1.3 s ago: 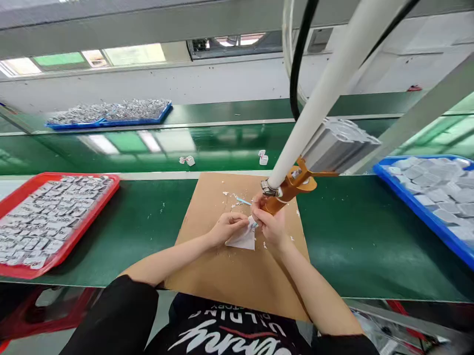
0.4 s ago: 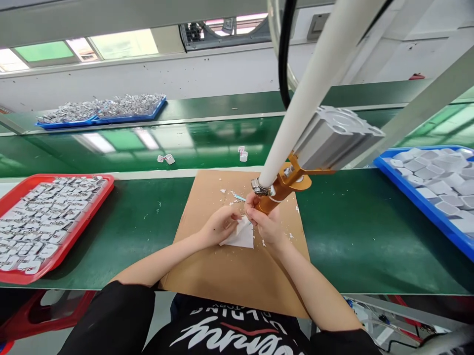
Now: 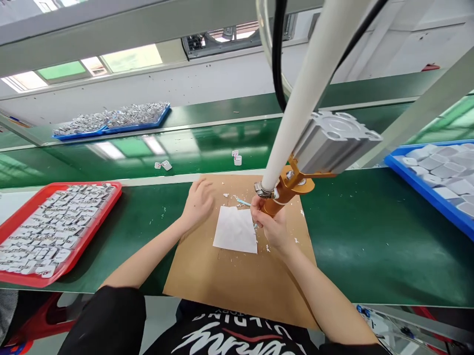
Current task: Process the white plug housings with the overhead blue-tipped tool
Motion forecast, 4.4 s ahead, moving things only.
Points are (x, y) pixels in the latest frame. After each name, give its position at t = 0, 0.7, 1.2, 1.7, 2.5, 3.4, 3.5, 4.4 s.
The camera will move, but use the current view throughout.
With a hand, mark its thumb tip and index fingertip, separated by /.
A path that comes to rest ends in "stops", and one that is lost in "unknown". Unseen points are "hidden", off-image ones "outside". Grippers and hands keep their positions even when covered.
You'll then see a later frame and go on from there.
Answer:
orange dispenser tool with blue tip: (280, 195) (284, 192) (265, 195) (233, 196) (238, 200) (233, 203) stops
white plug housing: (237, 158) (221, 166) (200, 216) (207, 223) (212, 226) stops
left hand: (210, 195)/(212, 183) (226, 170)/(225, 165) (224, 222)/(228, 211) (226, 230)/(230, 219) (228, 232)/(230, 221) stops
right hand: (251, 209)/(254, 207) (254, 207)/(259, 207) (233, 210)/(235, 202) (225, 206)/(219, 210) (231, 209)/(230, 211) (235, 214)/(221, 210) stops

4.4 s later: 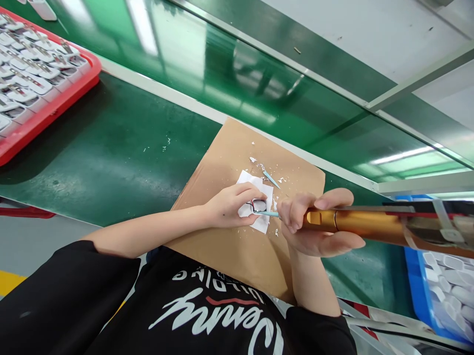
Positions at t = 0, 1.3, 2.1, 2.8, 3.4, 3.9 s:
orange dispenser tool with blue tip: (374, 224) (379, 223) (378, 223) (381, 220) (393, 204) (384, 193)
white plug housing: (254, 207) (258, 204) (258, 205) (257, 203) (253, 158) (241, 110)
left hand: (255, 212)/(265, 201) (256, 208)/(269, 195) (257, 210)/(270, 197) (253, 206)/(266, 194) (257, 166)/(254, 150) (242, 117)/(238, 97)
right hand: (366, 238)/(321, 212) (368, 234)/(332, 212) (373, 240)/(332, 214) (370, 234)/(329, 207) (367, 207)/(329, 191) (357, 207)/(320, 186)

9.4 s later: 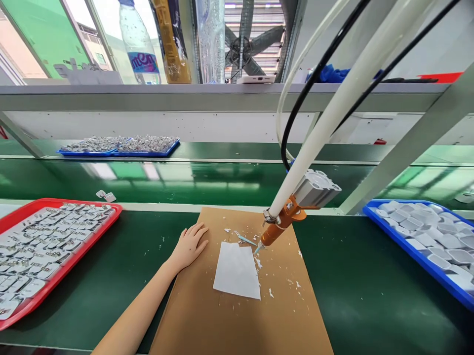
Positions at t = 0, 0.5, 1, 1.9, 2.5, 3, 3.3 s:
orange dispenser tool with blue tip: (280, 223) (280, 223) (280, 223) (271, 233) (279, 240) (279, 238) (273, 233)
left hand: (205, 239)/(208, 229) (205, 239)/(208, 230) (204, 239)/(206, 231) (201, 238)/(204, 228) (200, 237)/(201, 228) (197, 231)/(198, 228) (197, 229)/(198, 228)

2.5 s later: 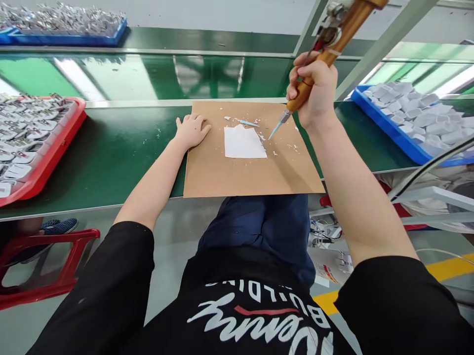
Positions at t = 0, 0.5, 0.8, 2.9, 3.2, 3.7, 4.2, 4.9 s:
orange dispenser tool with blue tip: (326, 59) (320, 67) (310, 68) (294, 86) (315, 57) (336, 44) (322, 28) (330, 27)
white paper sheet: (244, 142) (244, 142) (244, 142) (244, 142) (244, 142) (254, 149) (252, 152) (248, 151)
left hand: (210, 126)/(208, 122) (205, 122)/(204, 123) (205, 119)/(204, 122) (209, 235)/(206, 234) (228, 226)/(231, 224) (262, 128)/(262, 132) (270, 157)/(270, 148) (264, 158)/(266, 141)
right hand: (297, 64)/(301, 62) (305, 69)/(300, 63) (300, 67)/(294, 58) (293, 66)/(291, 71) (291, 67)/(296, 54) (301, 69)/(303, 68) (285, 58)/(289, 58) (293, 60)/(298, 54)

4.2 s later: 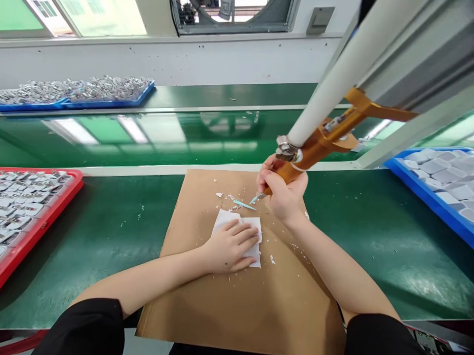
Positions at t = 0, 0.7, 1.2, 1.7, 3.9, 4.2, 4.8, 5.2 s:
orange dispenser tool with blue tip: (304, 158) (318, 151) (313, 155) (313, 153) (284, 170) (289, 174) (305, 193) (299, 200)
white plug housing: hidden (338, 158) (338, 158) (338, 158) hidden hidden (233, 227) (230, 227)
white paper sheet: (238, 238) (234, 237) (231, 240) (237, 242) (239, 261) stops
left hand: (255, 261)/(260, 240) (250, 256)/(256, 228) (252, 258)/(254, 244) (253, 254)/(258, 243) unknown
right hand: (263, 170)/(267, 171) (275, 168)/(281, 163) (271, 173)/(278, 167) (273, 169)/(281, 163) (275, 214)/(268, 214) (261, 209)/(257, 198) (259, 212)/(266, 204) (252, 217)/(262, 209)

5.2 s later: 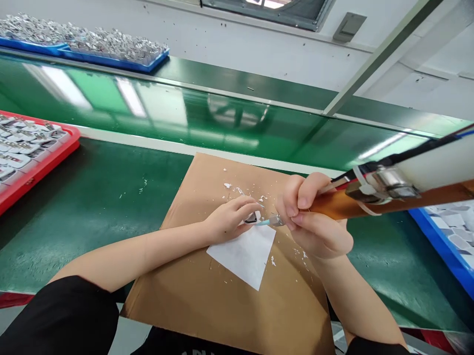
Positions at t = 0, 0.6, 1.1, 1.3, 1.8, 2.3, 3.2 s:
left hand: (251, 220)/(262, 212) (259, 229)/(260, 212) (260, 230)/(261, 213) (260, 230)/(260, 214) (257, 224)/(263, 207) stops
right hand: (290, 210)/(307, 204) (288, 213)/(307, 200) (291, 216)/(315, 202) (292, 215)/(313, 201) (290, 210)/(307, 198) (292, 211)/(312, 195) (294, 213)/(318, 201)

